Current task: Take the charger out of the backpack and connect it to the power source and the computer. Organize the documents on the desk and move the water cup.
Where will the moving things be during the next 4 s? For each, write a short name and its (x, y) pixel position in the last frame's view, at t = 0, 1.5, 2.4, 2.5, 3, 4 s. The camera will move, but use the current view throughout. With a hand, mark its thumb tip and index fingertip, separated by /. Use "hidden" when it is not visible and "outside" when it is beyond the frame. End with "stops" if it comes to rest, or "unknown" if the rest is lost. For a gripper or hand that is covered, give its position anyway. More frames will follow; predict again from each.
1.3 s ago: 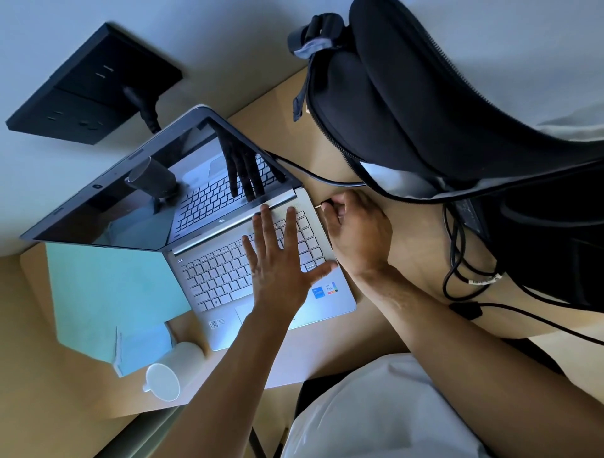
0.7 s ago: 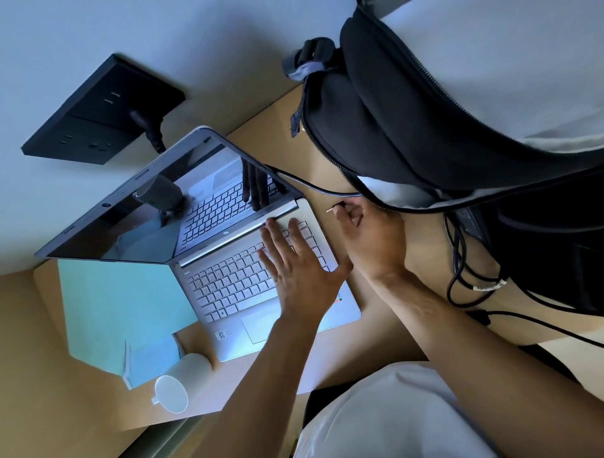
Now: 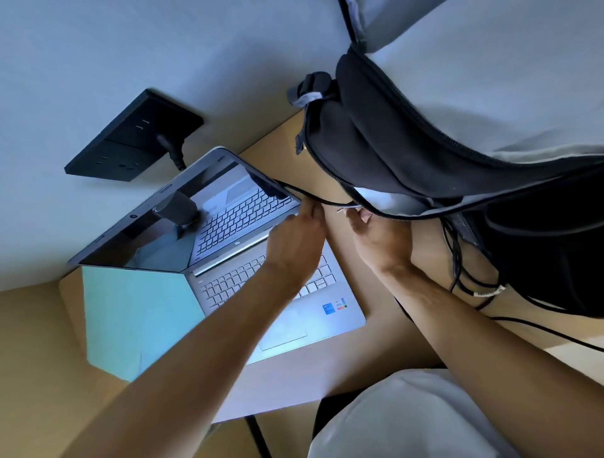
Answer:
silver laptop: (241, 246) (210, 268) (231, 258) (229, 257) (234, 258) (248, 254)
black charger cable with plug: (353, 208) (306, 232) (319, 236) stops
left hand: (299, 235)/(313, 205) (265, 235)/(280, 225) (289, 229)/(294, 220) (287, 231)/(294, 220) (287, 231)/(300, 220) (250, 347)/(226, 318)
right hand: (351, 204)/(352, 212) (306, 234)/(311, 232) (312, 238)/(316, 224) (314, 241)/(320, 224) (320, 242)/(327, 227) (292, 321)/(279, 284)

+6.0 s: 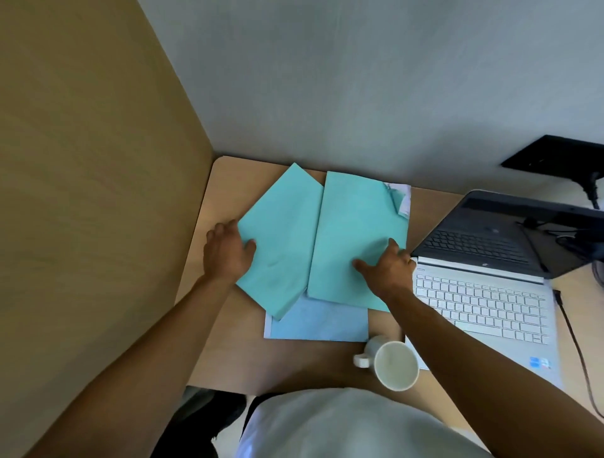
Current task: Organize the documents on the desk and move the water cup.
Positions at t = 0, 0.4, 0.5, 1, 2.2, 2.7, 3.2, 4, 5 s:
green folder with curled corner: (359, 239) (358, 242) (356, 242) (336, 253) (322, 268) (318, 269) (318, 269) (295, 268) (232, 258)
plain green folder: (280, 238) (283, 259) (284, 263) (278, 263) (272, 249) hidden hidden hidden hidden
left hand: (253, 242)/(234, 226) (259, 271)/(245, 265) (262, 278)/(250, 278) (271, 283)/(261, 292) (287, 281)/(272, 281) (288, 242)/(281, 241) (287, 246)/(284, 240) (251, 273)/(240, 265) (256, 274)/(230, 250)
right hand: (354, 260)/(393, 242) (350, 267)/(389, 240) (351, 269)/(390, 240) (334, 291)/(372, 251) (352, 285)/(362, 282) (356, 246)/(355, 252) (351, 248)/(356, 245) (317, 275)/(334, 269) (272, 274)/(272, 271)

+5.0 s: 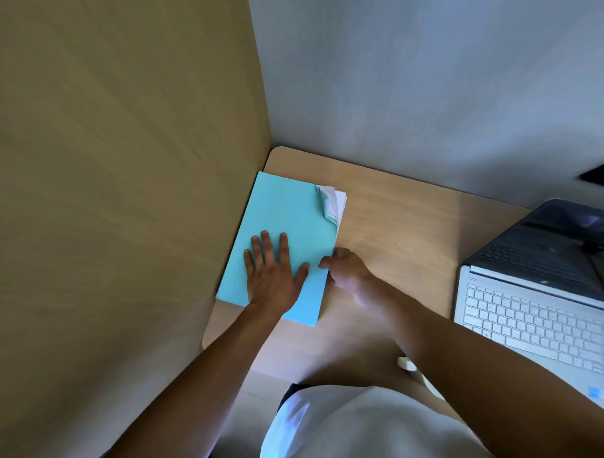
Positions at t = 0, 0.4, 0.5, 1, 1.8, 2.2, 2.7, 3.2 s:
white mug: (425, 378) (425, 378) (425, 378) (434, 366) (263, 353) (227, 340) (223, 333) (221, 332)
left hand: (305, 262)/(281, 236) (416, 352)/(408, 310) (427, 388)/(425, 337) (436, 404)/(421, 350) (263, 387)/(240, 348) (232, 369)/(210, 342) (233, 356)/(204, 336) (239, 398)/(230, 392)
right hand: (322, 264)/(322, 261) (459, 304)/(447, 299) (477, 332)/(464, 330) (472, 394)/(450, 362) (284, 377)/(261, 340) (231, 367)/(224, 325) (227, 352)/(222, 315) (293, 338)/(294, 304)

